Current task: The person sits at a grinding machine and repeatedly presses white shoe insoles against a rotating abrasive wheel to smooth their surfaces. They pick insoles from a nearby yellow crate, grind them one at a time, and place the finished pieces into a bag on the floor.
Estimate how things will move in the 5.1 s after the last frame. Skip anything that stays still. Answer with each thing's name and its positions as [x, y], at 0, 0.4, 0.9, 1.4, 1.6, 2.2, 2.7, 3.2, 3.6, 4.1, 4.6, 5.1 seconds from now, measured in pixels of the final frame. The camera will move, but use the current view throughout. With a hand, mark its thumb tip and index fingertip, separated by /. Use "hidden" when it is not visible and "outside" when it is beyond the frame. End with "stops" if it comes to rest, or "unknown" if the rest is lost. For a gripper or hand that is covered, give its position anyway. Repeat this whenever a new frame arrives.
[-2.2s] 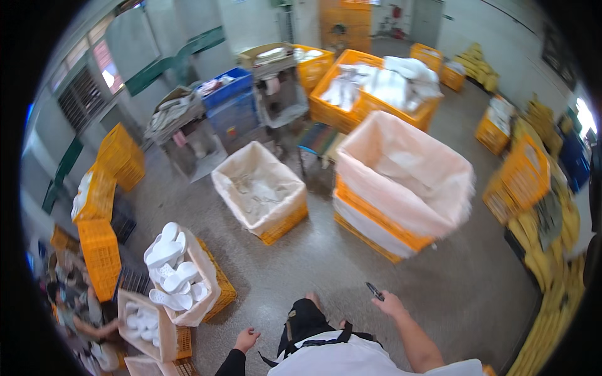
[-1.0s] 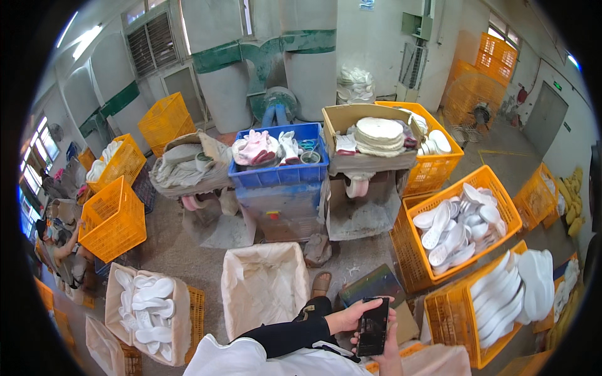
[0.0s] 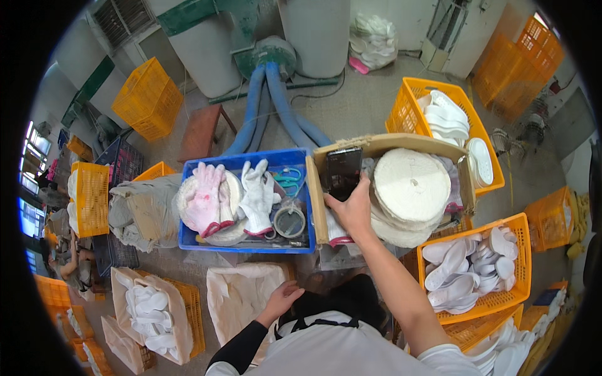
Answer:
left hand: [301, 291]/[295, 282] [327, 326]/[324, 325] [356, 320]/[358, 310] [360, 286]/[358, 278] [347, 280]/[341, 270] [356, 341]/[348, 338] [397, 315]/[398, 289] [369, 281]/[370, 269] [354, 262]/[363, 259] [340, 266]/[348, 256] [269, 307]/[278, 303] [268, 197]/[251, 191]
right hand: [326, 193]/[359, 169] [388, 302]/[387, 293] [402, 346]/[404, 347] [388, 289]/[385, 285] [346, 287]/[338, 283] [314, 298]/[312, 295] [367, 294]/[368, 288] [364, 282]/[364, 283] [354, 296]/[355, 296] [350, 311]/[355, 309] [311, 323]/[315, 317] [328, 305]/[324, 299]

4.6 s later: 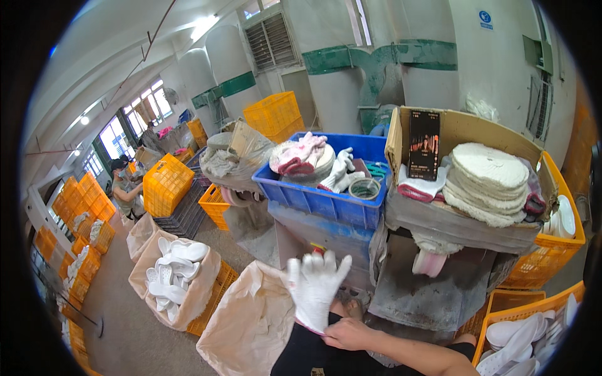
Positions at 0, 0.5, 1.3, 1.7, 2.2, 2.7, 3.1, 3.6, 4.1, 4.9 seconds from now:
left hand: [293, 267]/[306, 265] [354, 171]/[342, 163] [430, 335]/[425, 337] [439, 310]/[436, 309] [431, 310]/[428, 309] [431, 338]/[426, 338] [424, 341]/[416, 339] [427, 349]/[416, 346] [425, 317]/[429, 307] [419, 335]/[420, 332]
right hand: [322, 341]/[332, 339] [358, 323]/[358, 314] [429, 341]/[430, 330] [435, 318]/[436, 309] [416, 313]/[419, 304] [444, 299]/[418, 299] [454, 299]/[445, 298] [448, 301]/[442, 286] [458, 333]/[430, 313] [436, 352]/[398, 349]

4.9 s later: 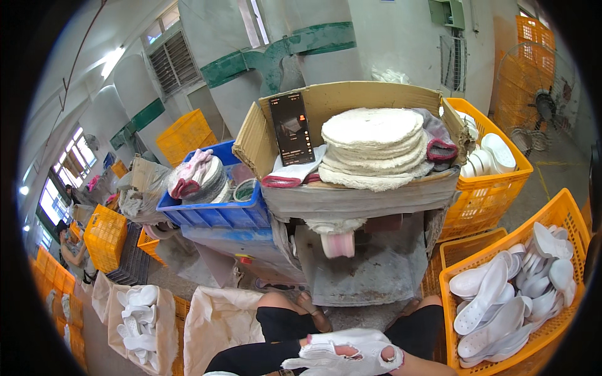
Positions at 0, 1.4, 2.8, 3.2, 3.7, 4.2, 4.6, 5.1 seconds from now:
white shoe insole: [483, 296] hidden [379, 249] [365, 285] [394, 254] [363, 271] [375, 301] [359, 280]
left hand: [364, 316]/[366, 312] [276, 353]/[272, 349] [367, 259]/[367, 255] [364, 276]/[358, 262] [381, 245]/[386, 244] [332, 291]/[338, 286] [336, 307]/[345, 307] [343, 262]/[368, 268]
right hand: [367, 338]/[325, 342] [501, 293]/[504, 287] [380, 261]/[397, 241] [382, 244]/[388, 242] [392, 274]/[406, 251] [388, 247]/[395, 239] [412, 290]/[416, 251] [344, 295]/[355, 289]

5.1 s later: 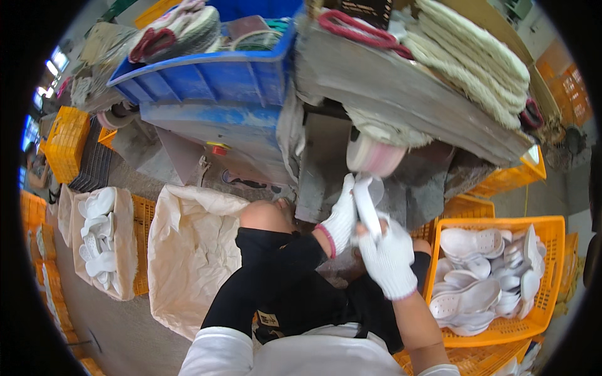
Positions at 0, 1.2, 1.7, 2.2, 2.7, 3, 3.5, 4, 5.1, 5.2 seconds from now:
white shoe insole: [367, 205] [369, 194] [371, 240] [361, 216] [353, 214] [357, 207] [364, 189] [352, 236] [190, 247] hidden
left hand: [349, 176]/[374, 190] [351, 164]/[372, 173] [343, 196]/[364, 209] [343, 173]/[365, 192] [341, 170]/[359, 186] [355, 171]/[368, 189] [351, 164]/[372, 174] [338, 184]/[365, 197] [163, 225]/[158, 231] [179, 228]/[166, 214]
right hand: [357, 226]/[368, 220] [361, 218]/[371, 213] [361, 291]/[370, 282] [355, 261]/[361, 250] [350, 188]/[358, 186] [347, 221]/[357, 209] [353, 197]/[364, 190] [356, 229]/[361, 208] [472, 296]/[485, 303] [481, 297]/[493, 306]

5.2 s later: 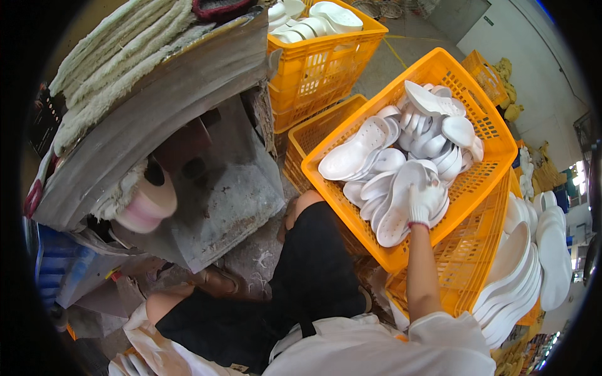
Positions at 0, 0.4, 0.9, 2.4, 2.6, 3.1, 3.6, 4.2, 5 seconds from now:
white shoe insole: [402, 202] [382, 197] [259, 230] [225, 203] [221, 176] [201, 222] [235, 251] [191, 226] [199, 237]
left hand: [142, 356]/[129, 354] [311, 268]/[292, 227] [216, 230]/[233, 215] [211, 175]/[216, 169] [207, 166]/[218, 164] [201, 260]/[204, 252] [195, 236]/[213, 235] [180, 212]/[205, 198] [208, 203]/[208, 210]
right hand: [415, 184]/[437, 181] [373, 201]/[368, 198] [337, 232]/[343, 194] [226, 212]/[232, 174] [235, 195]/[240, 165] [210, 176]/[224, 156] [293, 251]/[287, 230] [198, 240]/[207, 228] [212, 267]/[216, 261]

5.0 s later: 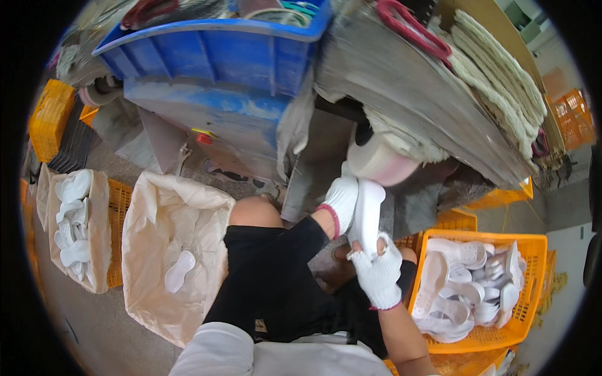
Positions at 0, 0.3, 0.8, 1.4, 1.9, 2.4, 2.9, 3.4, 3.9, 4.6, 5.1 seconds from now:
white shoe insole: [368, 216] [363, 212] [362, 252] [355, 189] [358, 205] [357, 191] [358, 238] [346, 237] [194, 275] hidden hidden
white shoe insole: [430, 284] [430, 284] [430, 284] [430, 284] [430, 284] [430, 284] [430, 284] [430, 284] [430, 274] [416, 277] [415, 291]
white shoe insole: hidden hidden hidden hidden hidden hidden hidden hidden [421, 274] [405, 277] [415, 312]
left hand: [370, 193]/[361, 196] [365, 176]/[372, 184] [340, 209]/[355, 226] [337, 169]/[358, 184] [360, 173]/[371, 182] [343, 166]/[370, 179] [339, 195]/[358, 198] [324, 156]/[364, 175] [175, 221]/[174, 205] [402, 261]/[405, 257] [400, 311]/[404, 299]
right hand: [355, 244]/[364, 244] [353, 240]/[362, 242] [350, 309]/[356, 298] [350, 195]/[360, 193] [350, 230]/[364, 215] [346, 195]/[354, 186] [366, 245]/[371, 220] [355, 248]/[363, 218] [429, 282]/[443, 282] [415, 311]/[424, 294] [440, 301]/[441, 303]

